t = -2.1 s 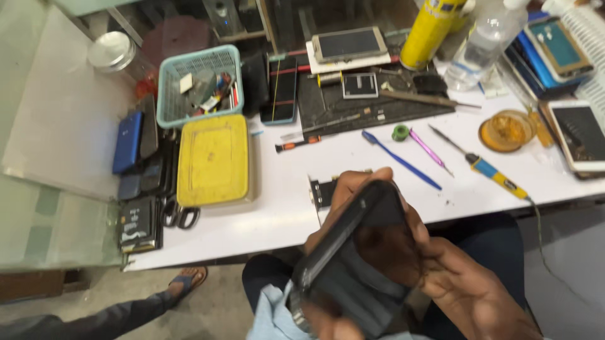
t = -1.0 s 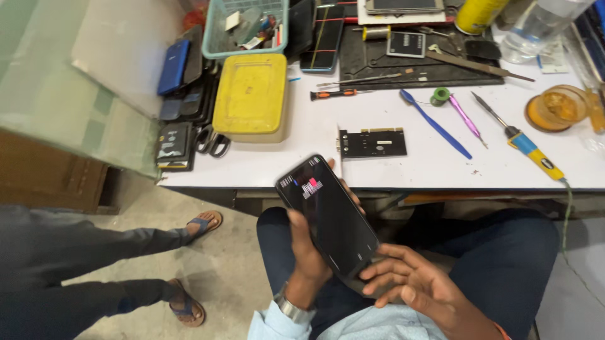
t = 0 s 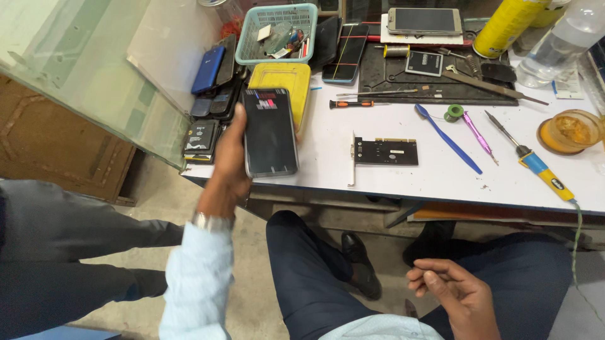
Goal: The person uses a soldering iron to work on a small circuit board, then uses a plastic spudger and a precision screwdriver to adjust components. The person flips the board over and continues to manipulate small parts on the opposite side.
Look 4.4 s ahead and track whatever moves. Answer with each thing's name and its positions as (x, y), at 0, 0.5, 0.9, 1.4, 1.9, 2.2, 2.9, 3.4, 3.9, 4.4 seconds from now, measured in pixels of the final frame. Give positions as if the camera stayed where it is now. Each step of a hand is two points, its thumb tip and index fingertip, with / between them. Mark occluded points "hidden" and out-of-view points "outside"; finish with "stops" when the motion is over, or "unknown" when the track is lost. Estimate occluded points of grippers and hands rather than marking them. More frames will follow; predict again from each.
black smartphone: (270, 132) (272, 92) (271, 96) (277, 97) stops
yellow and blue soldering iron: (531, 160) (531, 160) (531, 160) (531, 160) (531, 160) (540, 160) (485, 229) (513, 223) (517, 242) (502, 249)
left hand: (238, 102)/(273, 106) (262, 47)/(274, 75) (252, 55)/(252, 77) (315, 200)/(314, 192) (334, 220)/(330, 207) (370, 251)/(371, 241) (491, 256)/(498, 252) (520, 237)/(535, 240) (524, 254)/(536, 251) (489, 238)/(502, 239)
right hand: (428, 274)/(418, 264) (443, 269)/(434, 265) (436, 271)/(428, 265) (436, 269)/(428, 260) (552, 190)/(567, 177) (544, 179)/(557, 163) (495, 249)/(514, 236) (495, 291)/(510, 265) (553, 281)/(535, 250) (519, 275)/(513, 252)

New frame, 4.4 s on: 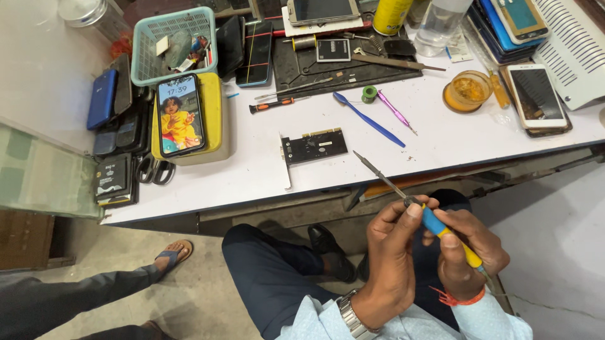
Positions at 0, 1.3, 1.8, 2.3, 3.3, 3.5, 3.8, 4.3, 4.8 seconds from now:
yellow and blue soldering iron: (426, 215) (420, 174) (398, 129) (405, 127) (401, 139) (401, 139) (401, 135) (398, 136) (400, 142)
left hand: (415, 207)/(428, 204) (397, 202)/(409, 195) (273, 168)/(260, 160) (296, 149)/(264, 121) (306, 163)/(288, 139) stops
right hand: (447, 233)/(440, 212) (440, 180)/(422, 166) (406, 120)/(409, 125) (417, 115)/(416, 122) (399, 134)/(405, 136) (401, 132)/(406, 137) (398, 133)/(402, 130) (395, 140)/(395, 127) (401, 141)/(400, 135)

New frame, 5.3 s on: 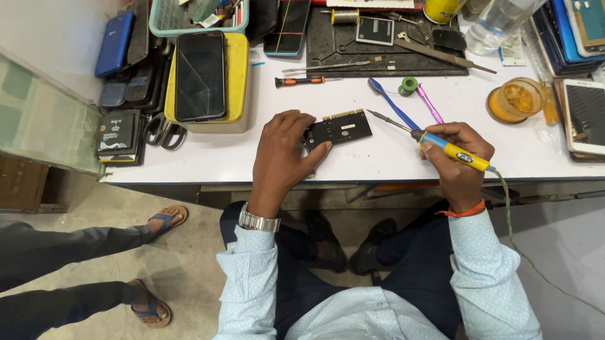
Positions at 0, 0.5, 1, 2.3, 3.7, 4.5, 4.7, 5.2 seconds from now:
yellow and blue soldering iron: (428, 139) (425, 141) (420, 147) (408, 148) (418, 147) (433, 148) (434, 143) (432, 136)
left hand: (327, 146)/(312, 120) (328, 147)/(311, 121) (327, 146)/(311, 121) (322, 143)/(307, 119) (329, 144)/(314, 119) (339, 145)/(322, 121) (340, 143)/(322, 120) (337, 138)/(321, 115)
right hand: (428, 142)/(430, 131) (424, 145)/(426, 133) (419, 150)/(420, 140) (407, 153)/(407, 140) (417, 152)/(419, 140) (432, 153)/(432, 142) (432, 149)/(432, 139) (428, 140)/(428, 129)

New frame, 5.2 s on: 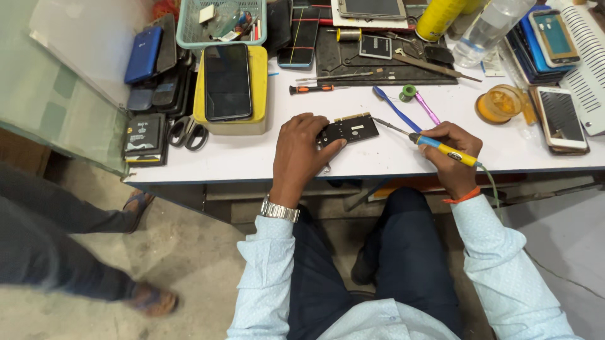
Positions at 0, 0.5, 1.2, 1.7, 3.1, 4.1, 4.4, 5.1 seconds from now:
yellow and blue soldering iron: (425, 141) (420, 143) (422, 137) (433, 144) (440, 149) stops
small black circuit board with metal bracket: (347, 130) (344, 131) (342, 130) (352, 150) (351, 147) stops
left hand: (341, 143)/(326, 123) (338, 144)/(322, 123) (336, 142)/(319, 123) (343, 166)/(331, 139) (343, 162)/(329, 139) stops
right hand: (422, 144)/(422, 134) (419, 146)/(418, 137) (422, 141)/(419, 131) (437, 146)/(431, 139) (447, 150)/(440, 144) (445, 156)/(438, 146) (441, 155)/(437, 149) (441, 147)/(437, 144)

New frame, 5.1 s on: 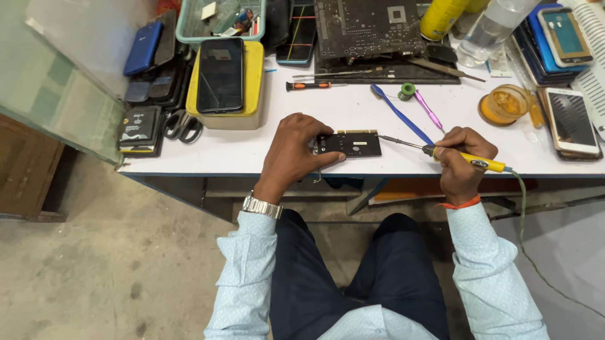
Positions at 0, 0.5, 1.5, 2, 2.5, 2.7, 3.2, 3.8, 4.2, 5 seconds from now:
yellow and blue soldering iron: (441, 153) (441, 150) (437, 166) (437, 167) (438, 168) (434, 155) (441, 155) (459, 158) (439, 177) (429, 178)
small black circuit board with metal bracket: (349, 144) (348, 141) (348, 147) (348, 147) (348, 147) (348, 147) (348, 147) (348, 157) stops
right hand: (444, 151)/(440, 147) (444, 144)/(438, 141) (438, 167)/(436, 161) (447, 154)/(448, 150) (439, 168)/(436, 167) (438, 149)/(432, 147) (445, 151)/(442, 147) (453, 153)/(449, 148) (429, 171)/(433, 164) (421, 173)/(429, 165)

